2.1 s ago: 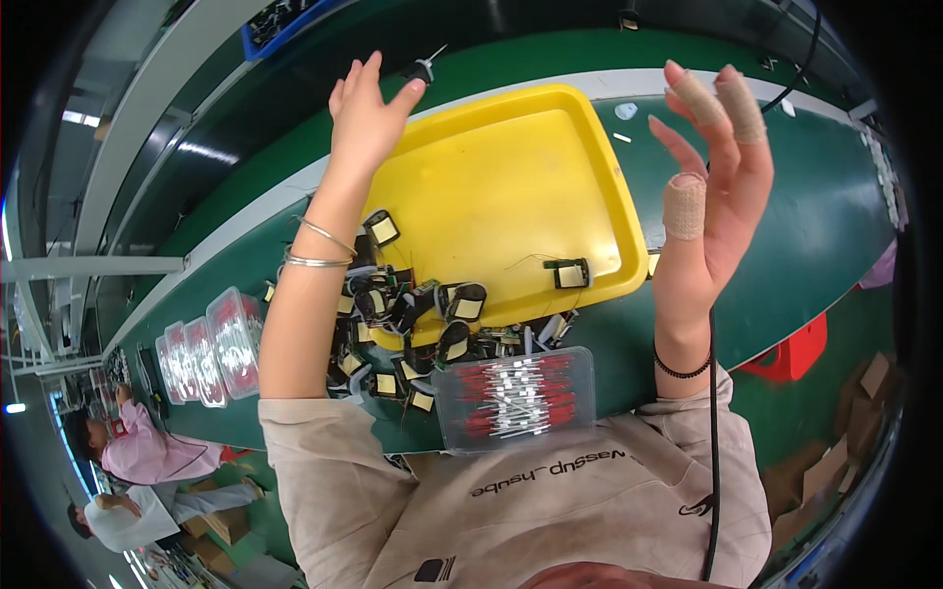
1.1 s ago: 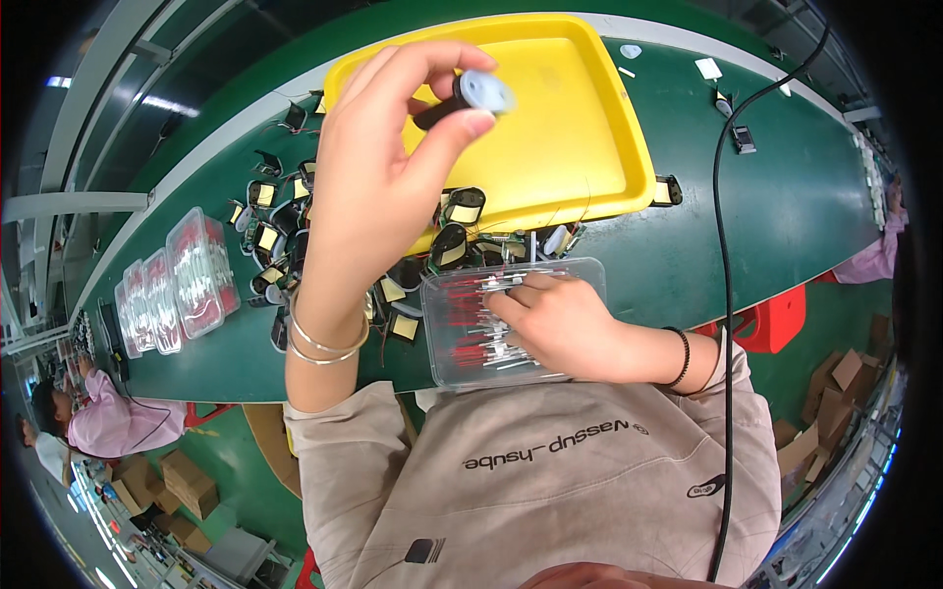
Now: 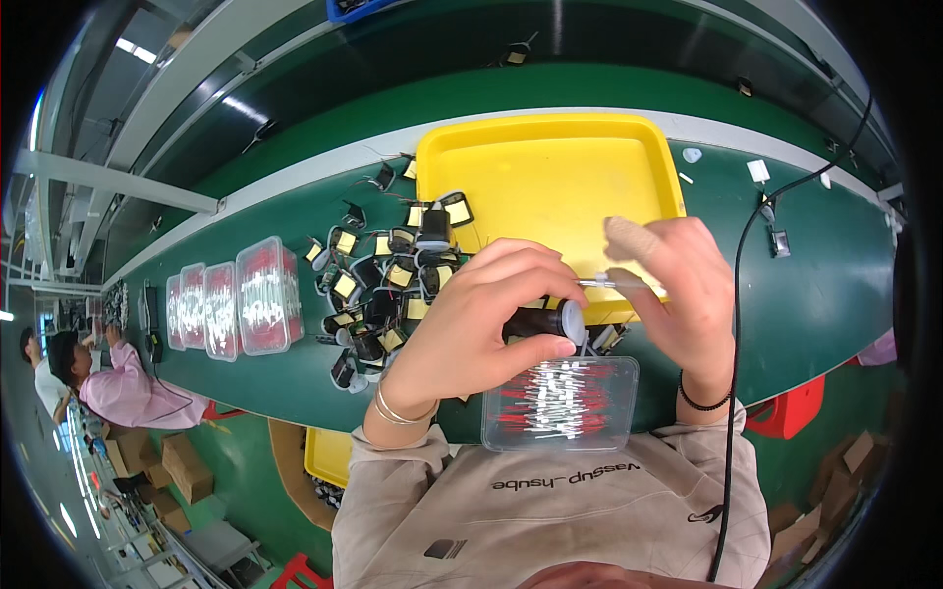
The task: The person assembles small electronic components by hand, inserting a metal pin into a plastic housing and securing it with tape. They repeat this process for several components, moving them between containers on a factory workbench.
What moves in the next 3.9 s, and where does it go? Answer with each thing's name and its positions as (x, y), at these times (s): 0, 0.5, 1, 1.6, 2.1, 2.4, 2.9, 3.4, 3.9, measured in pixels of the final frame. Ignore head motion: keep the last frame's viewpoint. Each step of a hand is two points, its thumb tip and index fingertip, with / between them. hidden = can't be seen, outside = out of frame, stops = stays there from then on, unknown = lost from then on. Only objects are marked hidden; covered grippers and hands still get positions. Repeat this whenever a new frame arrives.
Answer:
black housing with grey cap: (551, 322) (563, 331) (587, 312) (595, 317) (595, 312) (595, 323) (599, 330) (600, 345) (576, 322)
white metal pin with red wires: (607, 283) (760, 267) (694, 306) (697, 322) (623, 337) (622, 350) (618, 364) (657, 353) (634, 316)
left hand: (566, 349)/(576, 299) (568, 362)/(586, 306) (583, 321)/(591, 279) (580, 321)/(585, 291) (567, 315)/(582, 289) (567, 320)/(582, 294) (569, 330)/(582, 300) (582, 350)/(590, 302) (581, 345)/(556, 315)
right hand: (621, 281)/(605, 214) (674, 311)/(671, 285) (639, 321)/(660, 278) (637, 335)/(665, 289) (636, 369)/(644, 329) (637, 379)/(649, 348) (637, 388)/(641, 360) (618, 354)/(623, 314) (616, 330)/(624, 298)

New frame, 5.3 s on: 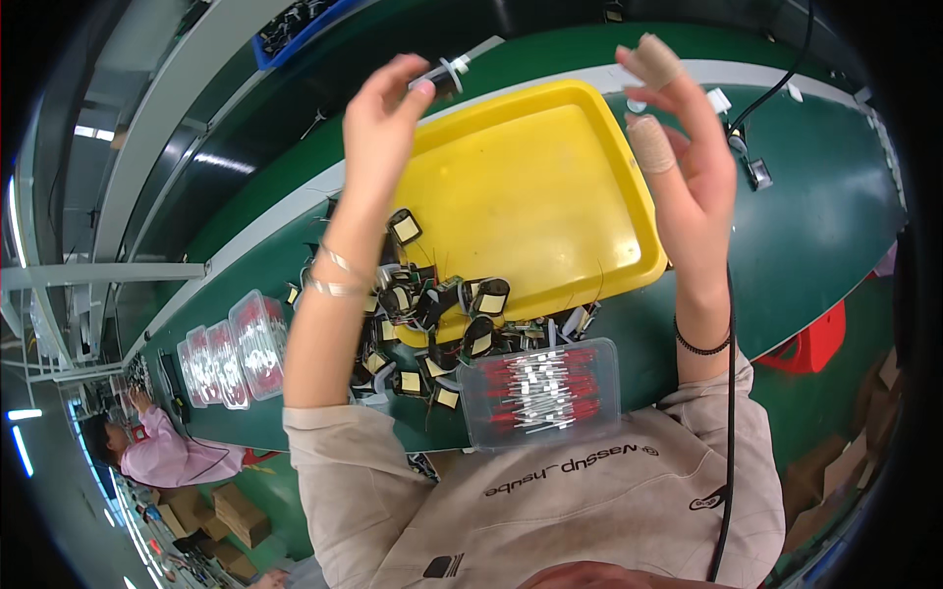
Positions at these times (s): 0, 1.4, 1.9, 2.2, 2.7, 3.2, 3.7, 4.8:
black housing with grey cap: hidden (411, 353) (457, 363) (504, 339) (497, 369) (498, 343) (500, 342) (492, 354)
white metal pin with red wires: hidden hidden (534, 245) (496, 254) (574, 276) (609, 343) (595, 370) (547, 349)
left hand: (433, 82)/(417, 62) (468, 292)/(441, 253) (499, 372)/(502, 312) (540, 361)/(542, 306) (515, 398)/(535, 351) (537, 341)/(506, 300) (525, 339)/(497, 319) (517, 348)/(494, 314)
right hand: (634, 110)/(644, 49) (574, 386)/(531, 367) (567, 244)/(553, 133) (537, 261)/(527, 157) (581, 307)/(570, 277) (561, 391)/(573, 334) (580, 378)/(567, 352) (537, 371)/(518, 334)

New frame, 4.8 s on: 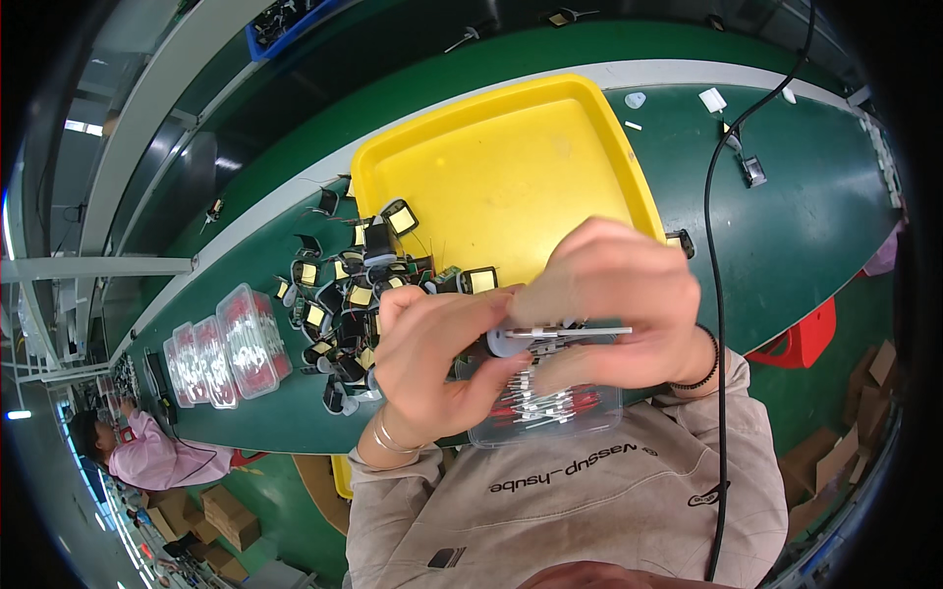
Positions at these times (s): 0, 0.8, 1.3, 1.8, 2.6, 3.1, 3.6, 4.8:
black housing with grey cap: (504, 342) (501, 331) (483, 308) (421, 66) (411, 76) stops
black housing with grey cap: (479, 280) (479, 280) (479, 280) (479, 280) (492, 264) (454, 312) (521, 362) (480, 367)
white metal pin with red wires: (567, 333) (523, 338) (552, 293) (439, 37) (428, 66) stops
white metal pin with red wires: hidden hidden hidden hidden hidden hidden (577, 251) (610, 360)
left hand: (520, 339)/(499, 302) (505, 340)/(470, 335) (497, 317)/(469, 295) (388, 79)/(374, 62) (460, 257)/(474, 250) (460, 296)/(429, 241) (535, 380)/(553, 319) (514, 369)/(479, 327)
right hand: (545, 361)/(529, 321) (568, 334)/(556, 314) (530, 309)/(535, 279) (584, 156)/(618, 51) (563, 386)/(541, 367) (547, 388)/(523, 374) (587, 232)/(603, 117) (553, 389)/(574, 349)

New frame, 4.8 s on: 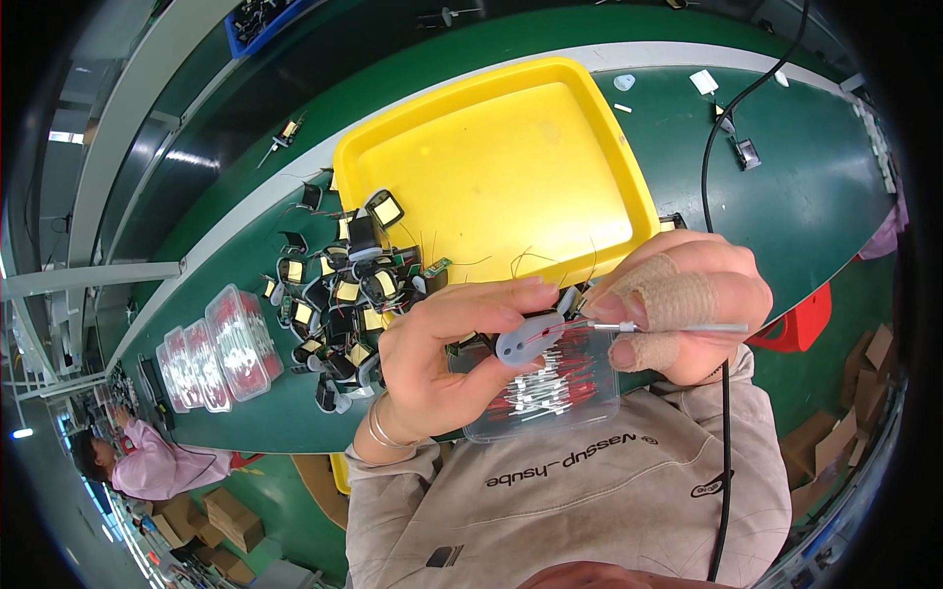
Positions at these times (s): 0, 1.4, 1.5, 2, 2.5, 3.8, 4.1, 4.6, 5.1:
black housing with grey cap: (525, 340) (440, 428) (438, 426) (408, 461) (358, 432) (224, 172) (255, 184) stops
black housing with grey cap: (385, 209) (385, 209) (385, 209) (385, 209) (385, 209) (385, 209) (385, 209) (319, 220) (280, 332)
white metal pin with red wires: (656, 327) (505, 490) (502, 488) (456, 456) (410, 419) (252, 129) (276, 160) stops
left hand: (544, 348)/(510, 302) (474, 399)/(422, 385) (472, 399)/(421, 385) (445, 441)/(403, 414) (420, 417)/(371, 406) (288, 144)/(285, 123) (319, 183)/(305, 175) (341, 221)/(324, 202) (306, 350)/(265, 297)
right hand: (594, 364)/(621, 315) (521, 489)/(497, 489) (517, 488)/(494, 488) (479, 479)/(451, 486) (448, 416)/(429, 392) (454, 267)/(478, 132) (461, 275)/(462, 125) (446, 408)/(428, 389) (476, 416)/(444, 397)

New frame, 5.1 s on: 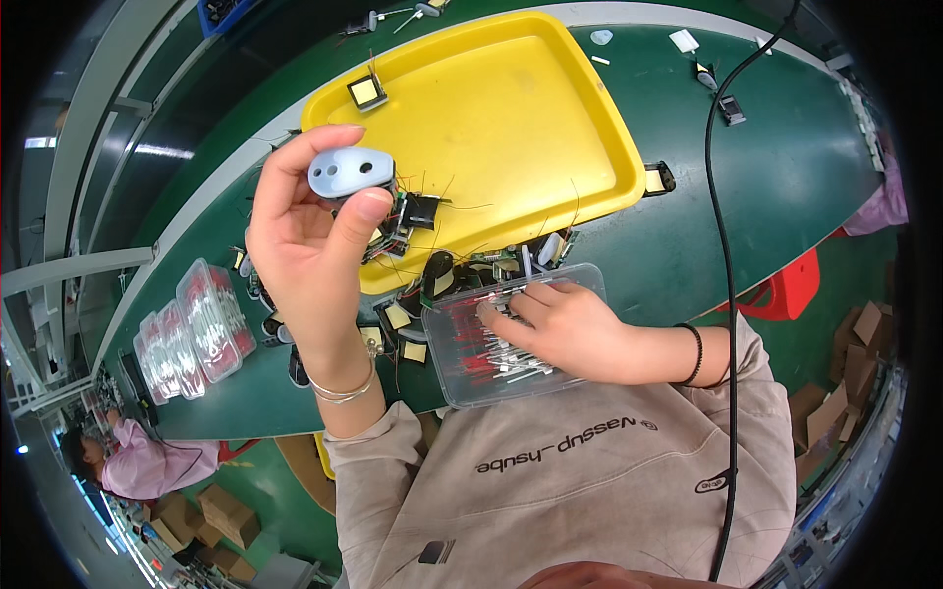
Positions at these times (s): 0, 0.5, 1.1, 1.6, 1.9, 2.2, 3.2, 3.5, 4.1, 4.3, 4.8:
black housing with grey cap: (351, 174) (331, 208) (486, 303) (493, 297) (481, 249) (492, 273) (478, 262) (481, 262) (479, 271) (477, 271) (469, 265)
white metal pin with red wires: hidden (542, 318) (546, 207) (598, 162) (648, 211) (630, 262) (573, 307) (577, 310) (570, 333) (568, 332) (562, 323)
left hand: (393, 183)/(343, 124) (368, 232)/(322, 157) (499, 356)/(517, 279) (511, 359)/(519, 274) (506, 261)/(483, 195) (520, 267)/(465, 230) (502, 247)/(448, 224) (510, 253)/(449, 227) (507, 260)/(444, 236) (507, 260)/(442, 238) (495, 262)/(428, 240)
right hand: (532, 329)/(499, 306) (545, 323)/(502, 255) (543, 241)/(510, 48) (575, 206)/(571, 162) (592, 236)/(610, 193) (580, 282)/(596, 251) (601, 313)/(576, 269) (593, 309)/(579, 279) (579, 311)/(572, 320) (581, 310)/(572, 318) (582, 313)/(566, 307)

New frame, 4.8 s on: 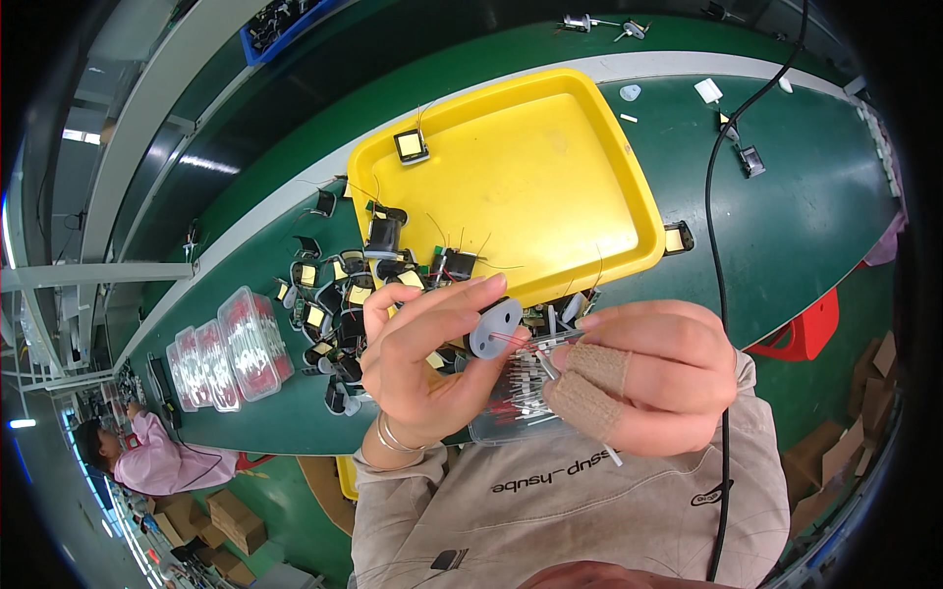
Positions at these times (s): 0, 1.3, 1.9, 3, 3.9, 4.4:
black housing with grey cap: (494, 328) (486, 334) (456, 284) hidden hidden hidden
black housing with grey cap: (411, 146) (411, 146) (411, 146) (458, 132) (421, 260) (395, 277)
white metal pin with red wires: (563, 389) (523, 327) (526, 252) hidden hidden hidden
left hand: (516, 326)/(459, 314) (509, 342)/(472, 324) (487, 293)/(456, 262) (451, 149)/(448, 125) (442, 287)/(421, 211) (411, 307)/(388, 225)
right hand: (581, 380)/(566, 378) (545, 330)/(531, 303) (552, 232)/(543, 222) (562, 375)/(545, 360) (561, 371)/(523, 349) (574, 364)/(542, 340)

